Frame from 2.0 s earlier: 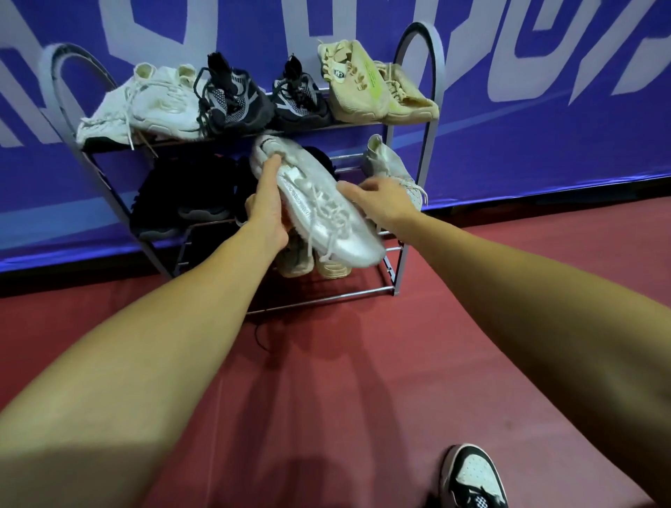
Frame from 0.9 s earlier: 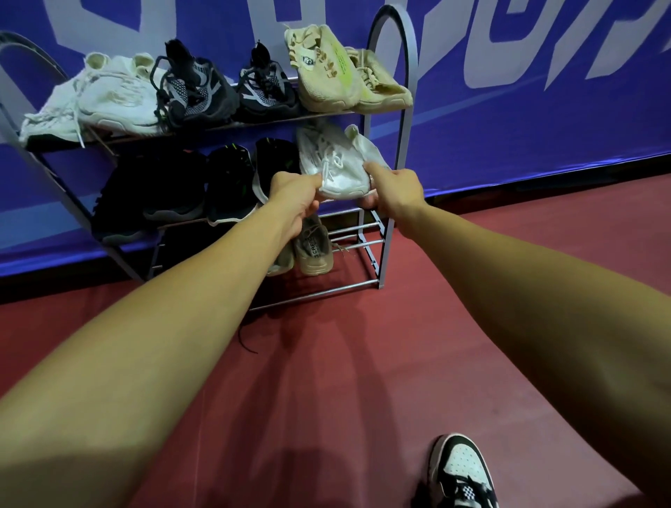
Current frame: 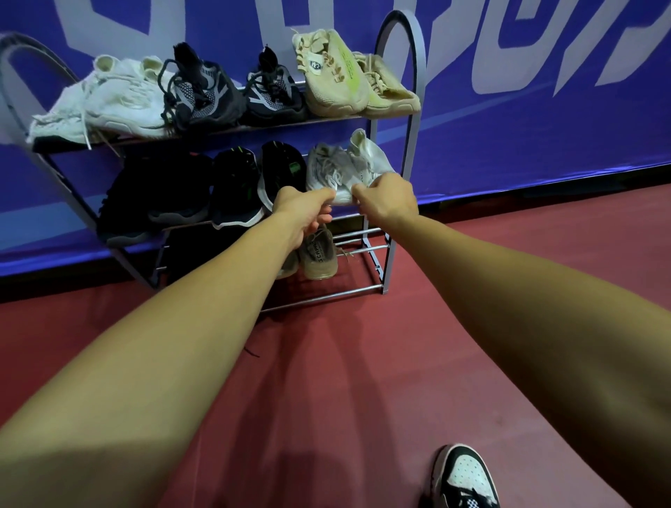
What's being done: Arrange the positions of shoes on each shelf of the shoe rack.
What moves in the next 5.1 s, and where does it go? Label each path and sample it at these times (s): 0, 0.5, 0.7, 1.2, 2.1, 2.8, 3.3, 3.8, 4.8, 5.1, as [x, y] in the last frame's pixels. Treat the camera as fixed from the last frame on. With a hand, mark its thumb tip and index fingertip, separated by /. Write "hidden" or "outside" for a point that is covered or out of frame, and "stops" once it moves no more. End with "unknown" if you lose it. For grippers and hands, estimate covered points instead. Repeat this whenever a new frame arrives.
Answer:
black sneaker with orange marks: hidden [229, 268] [229, 268] [229, 268] [234, 262] [254, 281] [255, 277] [242, 293] [230, 261] [229, 259]
left hand: [334, 191]/[329, 201] [291, 245]/[289, 248] [254, 270]/[250, 270] [209, 291]/[204, 276] [236, 293]/[236, 271] [231, 268]/[209, 239] [255, 262]/[254, 256] [230, 256]/[230, 272] [218, 279]/[217, 275] [218, 270]/[217, 272]
right hand: [356, 188]/[361, 206] [322, 244]/[336, 255] [302, 274]/[312, 283] [239, 290]/[249, 276] [246, 261]/[251, 281] [273, 286]/[270, 287] [284, 256]/[293, 260] [256, 302]/[261, 300] [241, 270]/[249, 277] [239, 277]/[245, 275]

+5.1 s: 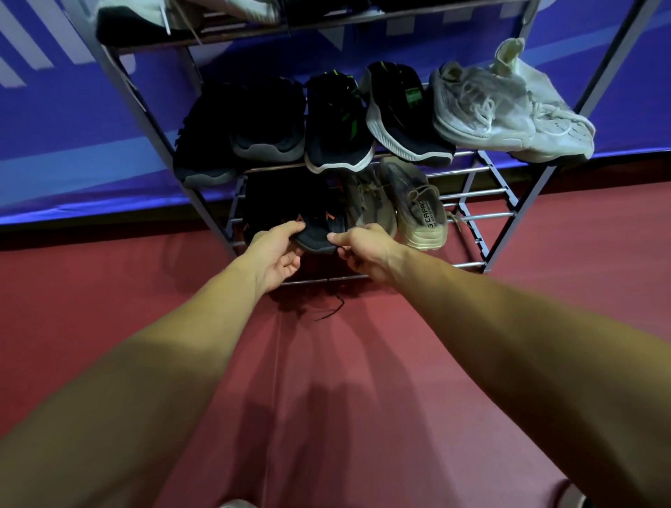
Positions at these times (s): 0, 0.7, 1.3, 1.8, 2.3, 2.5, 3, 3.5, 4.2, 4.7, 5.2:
beige and gray sneaker: [369, 199] [369, 199] [369, 199] [369, 199] [382, 201] [383, 201] [380, 193] [356, 211] [361, 208] [379, 203] [392, 195]
beige and gray sneaker with lettered heel tab: [414, 203] [414, 203] [414, 203] [425, 205] [423, 203] [440, 199] [446, 200] [454, 196] stops
left hand: [304, 228]/[303, 229] [256, 251]/[259, 247] [287, 246]/[290, 258] [393, 252]/[391, 267] [376, 225]/[376, 235] [378, 234]/[378, 237] [366, 216]/[363, 217] [302, 226]/[307, 223] [345, 210]/[331, 214] [318, 199]/[325, 204] [366, 218]/[368, 216]
right hand: [329, 239]/[337, 237] [338, 222]/[347, 227] [332, 246]/[335, 254] [419, 229]/[421, 238] [421, 222]/[421, 237] [438, 205]/[435, 223] [422, 221]/[425, 230] [393, 207]/[399, 220] [405, 214]/[401, 220] [433, 201]/[431, 206] [371, 200]/[372, 212]

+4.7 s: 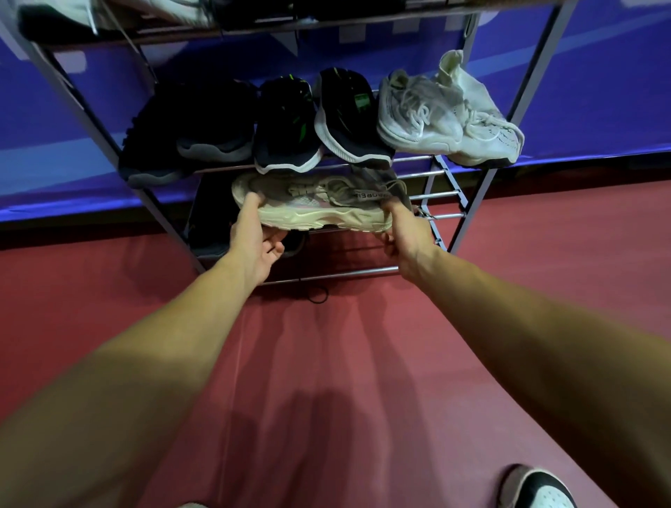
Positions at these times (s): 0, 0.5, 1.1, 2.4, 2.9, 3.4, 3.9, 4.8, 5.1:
beige and gray sneaker: [313, 202] [323, 194] [323, 197] [356, 190] stops
beige and gray sneaker with lettered heel tab: [394, 190] [394, 190] [394, 190] [401, 193] [421, 209] [386, 236] [386, 238] [388, 198] [394, 192]
left hand: [270, 199]/[279, 205] [317, 218]/[321, 217] [330, 233]/[330, 238] [395, 206]/[397, 220] [380, 207]/[377, 218] [346, 213]/[362, 222] [336, 187]/[343, 205] [370, 226]/[357, 221] [377, 213]/[370, 209]
right hand: [382, 202]/[381, 207] [322, 200]/[326, 212] [331, 224]/[338, 228] [410, 214]/[409, 231] [430, 203]/[435, 216] [409, 230]/[394, 211] [397, 219]/[400, 223] [404, 194]/[404, 203] [403, 212]/[413, 219]

